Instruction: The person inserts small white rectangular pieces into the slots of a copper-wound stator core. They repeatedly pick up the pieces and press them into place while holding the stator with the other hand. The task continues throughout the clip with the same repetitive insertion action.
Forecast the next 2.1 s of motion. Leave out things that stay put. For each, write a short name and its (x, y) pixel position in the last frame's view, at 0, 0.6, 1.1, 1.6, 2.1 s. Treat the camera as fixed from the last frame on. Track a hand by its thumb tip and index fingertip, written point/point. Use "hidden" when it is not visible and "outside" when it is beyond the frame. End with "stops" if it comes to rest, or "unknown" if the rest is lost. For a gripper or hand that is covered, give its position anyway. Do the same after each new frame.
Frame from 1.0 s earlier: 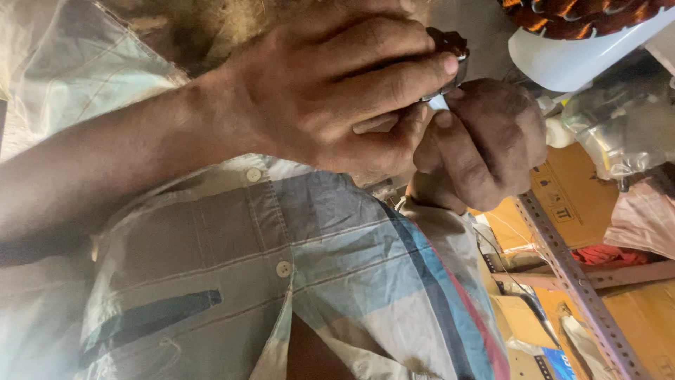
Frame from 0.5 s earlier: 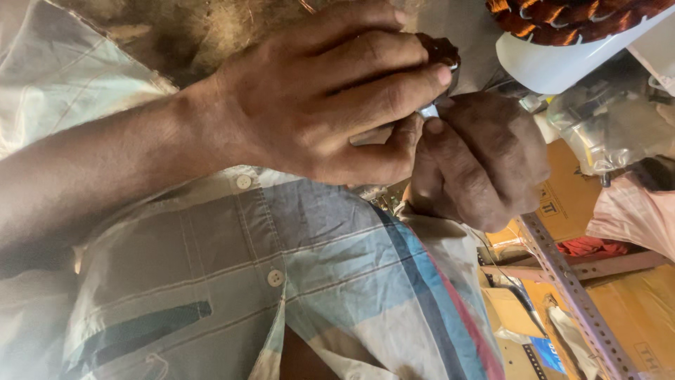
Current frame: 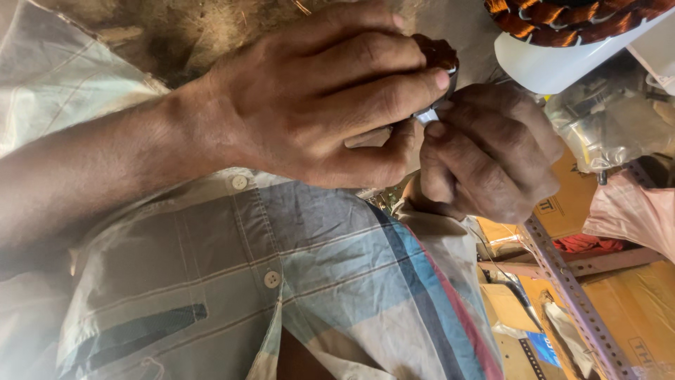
small white rectangular insulation piece: (427, 116) (426, 116) (428, 105) (423, 127) (428, 132)
left hand: (369, 120)/(363, 118) (368, 110)/(370, 117) (383, 128)/(363, 116) (377, 130)/(393, 130) (402, 132)/(415, 129)
right hand: (424, 126)/(441, 124) (422, 125)/(440, 126) (424, 113)/(435, 121) (424, 138)/(448, 117) (421, 147)/(456, 130)

